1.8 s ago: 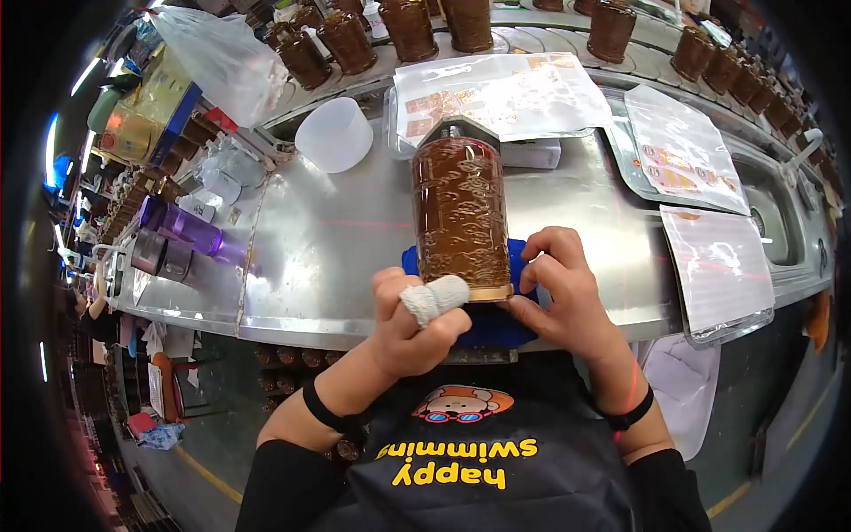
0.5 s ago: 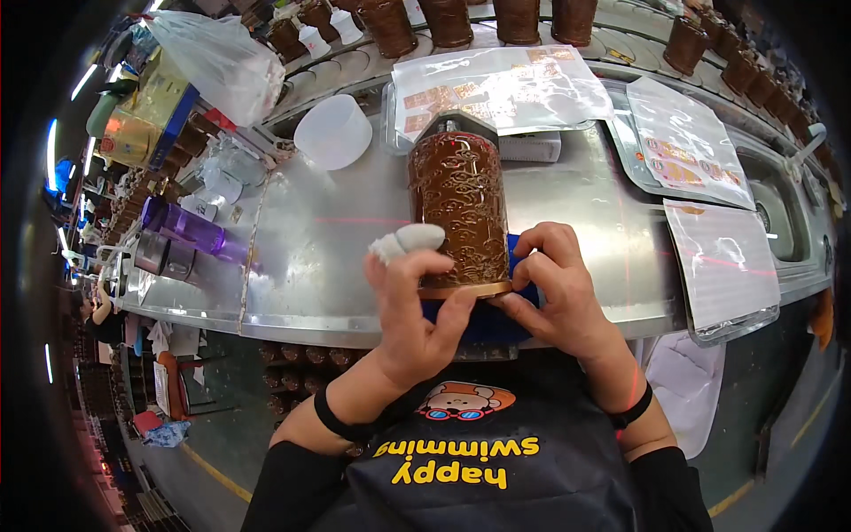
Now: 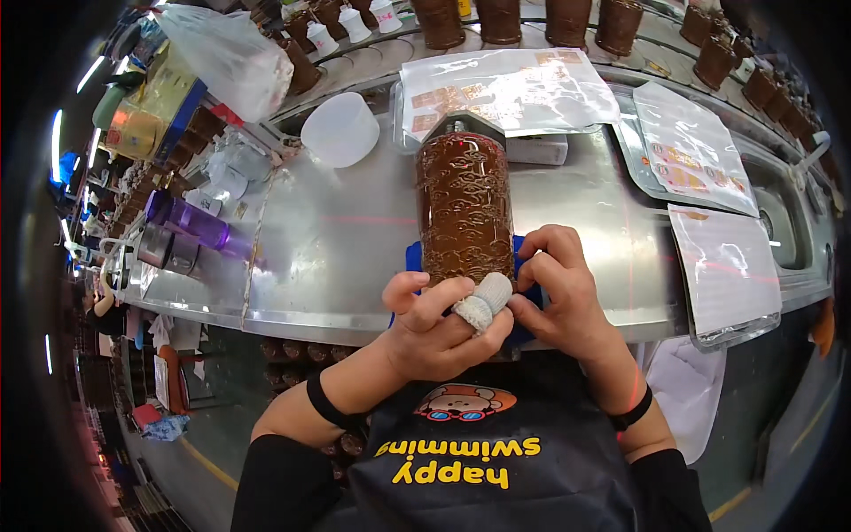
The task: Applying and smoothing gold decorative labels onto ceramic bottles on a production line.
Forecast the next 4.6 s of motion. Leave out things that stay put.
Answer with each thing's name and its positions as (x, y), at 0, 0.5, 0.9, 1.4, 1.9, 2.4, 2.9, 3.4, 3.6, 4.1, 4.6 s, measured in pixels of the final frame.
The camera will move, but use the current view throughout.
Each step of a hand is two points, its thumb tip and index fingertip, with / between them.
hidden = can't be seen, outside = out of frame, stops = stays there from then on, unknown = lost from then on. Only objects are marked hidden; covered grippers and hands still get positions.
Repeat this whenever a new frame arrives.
dark green scraper: hidden hidden (532, 286) (516, 278) (524, 278) (530, 278) (529, 283) (529, 287) stops
left hand: (478, 323)/(494, 326) (485, 324)/(503, 323) (449, 304)/(457, 272) (469, 284)/(463, 235) (465, 282)/(442, 227) (470, 281)/(447, 224) (466, 280)/(426, 220) (464, 284)/(421, 225) (468, 288)/(436, 224) (464, 282)/(427, 222) (461, 289)/(424, 232)
right hand: (509, 300)/(532, 288) (519, 296)/(527, 270) (542, 266)/(539, 227) (512, 266)/(517, 237) (520, 266)/(524, 239) (524, 266)/(530, 241) (521, 273)/(525, 247) (521, 275)/(528, 248) (523, 276)/(530, 249) (520, 280)/(525, 252) (521, 282)/(525, 255)

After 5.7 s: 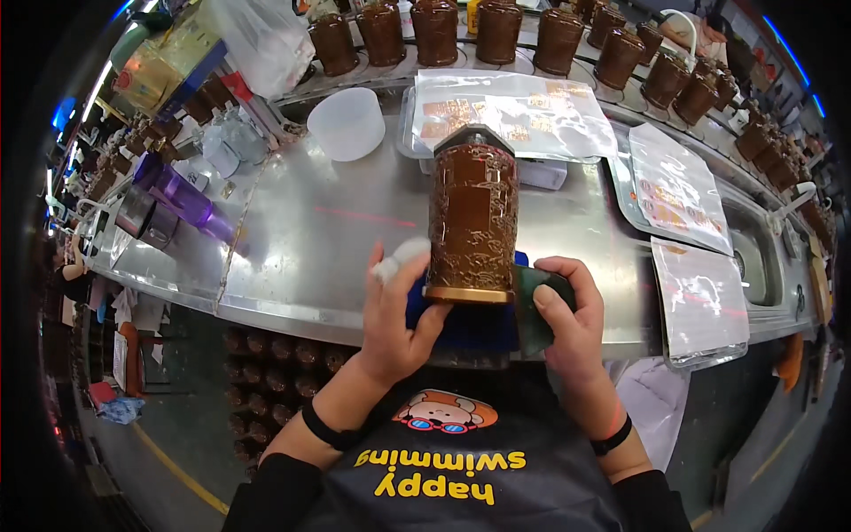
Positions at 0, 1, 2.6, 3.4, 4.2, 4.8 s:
brown embossed ceramic bottle: (473, 218) (472, 217) (476, 220) (474, 220) (477, 218) (438, 228)
dark green scraper: (540, 305) hidden (555, 304) (534, 295) (543, 294) (552, 284)
left hand: (448, 303)/(430, 256) (447, 301)/(431, 252) (464, 327)/(480, 329) (464, 292)/(460, 240) (472, 312)/(480, 295) (71, 263)/(254, 81)
right hand: (536, 289)/(538, 265) (506, 316)/(491, 291) (563, 281)/(562, 273) (532, 271)/(532, 258) (551, 270)/(548, 259) (561, 268)/(558, 262)

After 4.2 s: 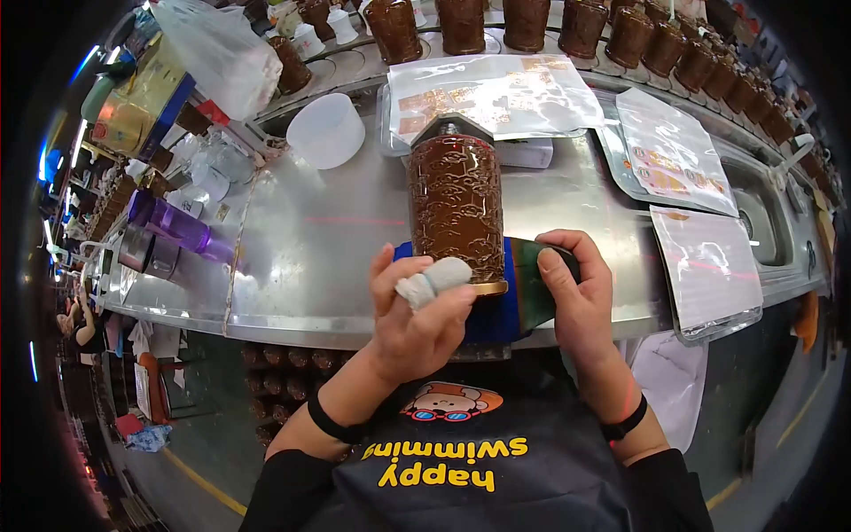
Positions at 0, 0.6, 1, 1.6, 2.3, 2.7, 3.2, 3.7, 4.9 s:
brown embossed ceramic bottle: (457, 210) (407, 229) (407, 229) (452, 212) (456, 210) stops
dark green scraper: (537, 279) (550, 266) (551, 262) (543, 260) (534, 264) (536, 269) (535, 269) (532, 272) (508, 285)
left hand: (466, 306)/(468, 289) (71, 325)/(186, 134) (367, 243)/(369, 184) (459, 297)/(460, 283) (460, 310)/(474, 304) (460, 318)/(474, 313) (454, 326)/(463, 320) (477, 320)/(489, 322) (457, 284)/(444, 227)
right hand: (542, 254)/(539, 242) (557, 249)/(554, 243) (555, 243)/(552, 238) (545, 245)/(545, 238) (535, 250)/(536, 241) (533, 252)/(534, 243) (535, 250)/(535, 239) (533, 249)/(532, 234) (506, 270)/(510, 254)

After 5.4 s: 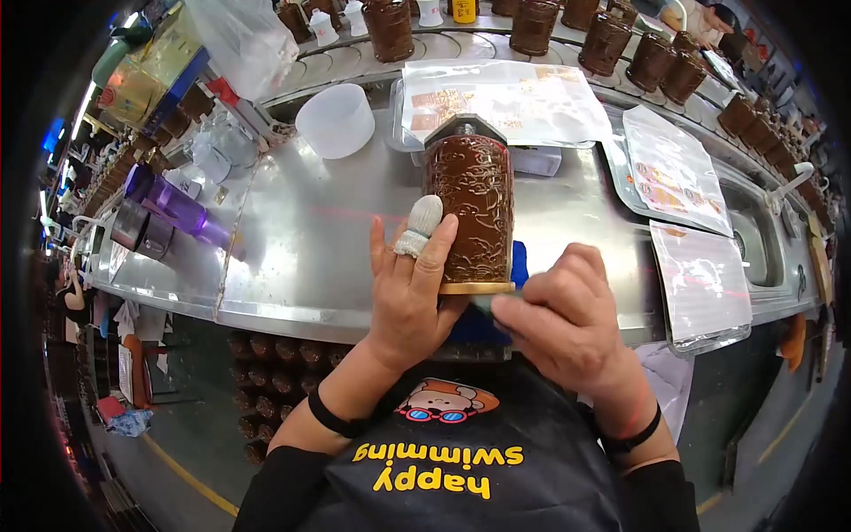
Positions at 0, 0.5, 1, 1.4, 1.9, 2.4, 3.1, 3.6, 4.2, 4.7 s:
dark green scraper: (489, 305) (502, 307) (494, 304) (507, 292) (502, 298) (521, 314) (555, 290) (551, 291) (535, 279) (499, 336)
left hand: (464, 283)/(454, 220) (468, 281)/(446, 219) (470, 283)/(441, 220) (461, 285)/(425, 220) (463, 286)/(434, 219) (468, 285)/(429, 218) (457, 312)/(474, 316) (444, 320)/(464, 325) (449, 284)/(417, 229) (463, 291)/(421, 228)
right hand: (517, 327)/(509, 309) (505, 316)/(506, 294) (505, 333)/(505, 317) (512, 317)/(521, 298) (515, 322)/(525, 305) (516, 329)/(526, 305) (551, 286)/(554, 280) (548, 280)/(551, 278) (533, 256)/(534, 259) (511, 348)/(518, 328)

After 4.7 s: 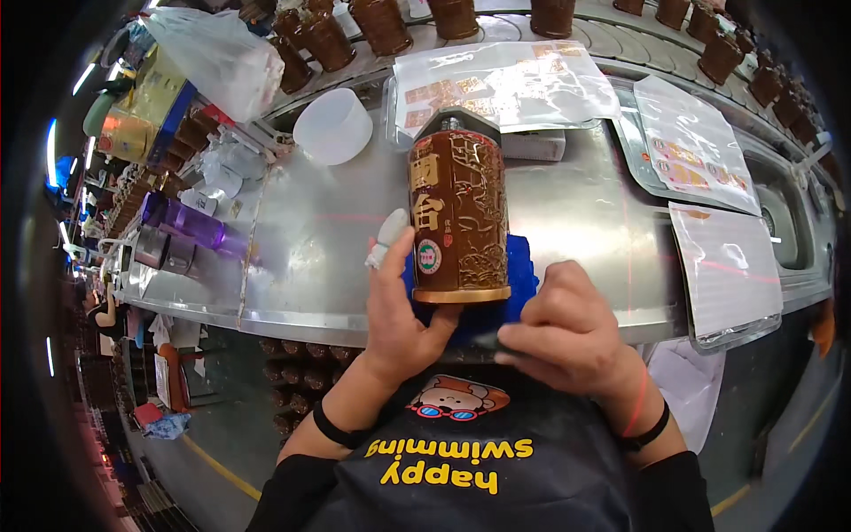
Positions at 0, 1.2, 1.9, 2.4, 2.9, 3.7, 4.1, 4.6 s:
dark green scraper: (492, 343) (509, 342) (507, 331) (574, 291) (556, 293) hidden hidden hidden
square gold character decal: hidden hidden hidden hidden hidden hidden (538, 72) (517, 59)
left hand: (460, 294)/(411, 233) (461, 292)/(411, 230) (455, 288)/(408, 228) (477, 325)/(497, 331) (455, 323)/(453, 313) (468, 314)/(444, 250) (433, 315)/(416, 255) (426, 300)/(419, 254)
right hand: (507, 354)/(510, 336) (507, 355)/(511, 336) (510, 340)/(520, 319) (578, 274)/(577, 269) (551, 272)/(555, 266) (647, 152)/(623, 138) (534, 70)/(530, 45) (514, 49)/(515, 44)

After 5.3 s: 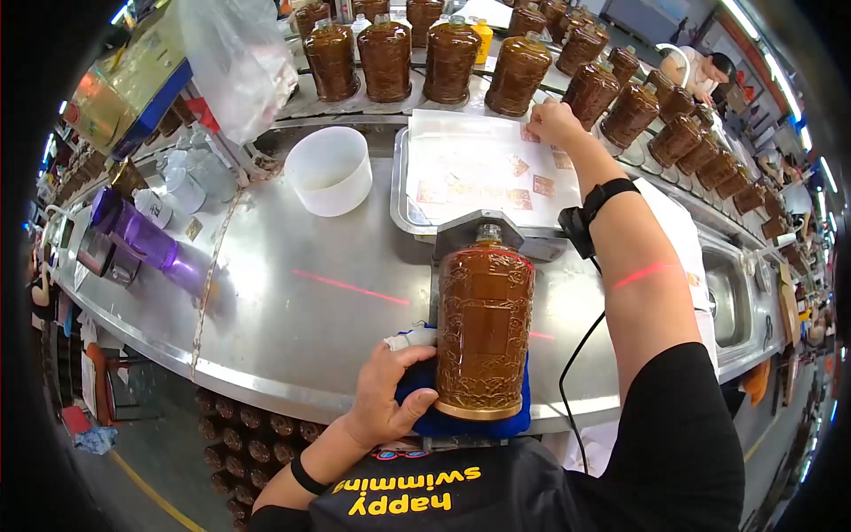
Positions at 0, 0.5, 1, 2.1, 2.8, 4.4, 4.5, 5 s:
brown embossed ceramic bottle: (484, 327) (464, 316) (466, 314) (460, 314) (456, 312) stops
square gold character decal: (529, 132) (603, 172) hidden (476, 312) (468, 303) stops
left hand: (441, 395)/(429, 352) (416, 396)/(403, 337) (452, 387)/(411, 310) (458, 301)/(417, 237) (458, 298)/(418, 239) (440, 291)/(419, 241) (445, 295)/(420, 239) (452, 288)/(421, 234)
right hand: (528, 129)/(537, 125) (605, 166)/(614, 168) (618, 227)/(626, 228) (485, 308)/(506, 299) (477, 299)/(502, 289) (482, 305)/(506, 290) (484, 313)/(506, 297) (484, 308)/(503, 298)

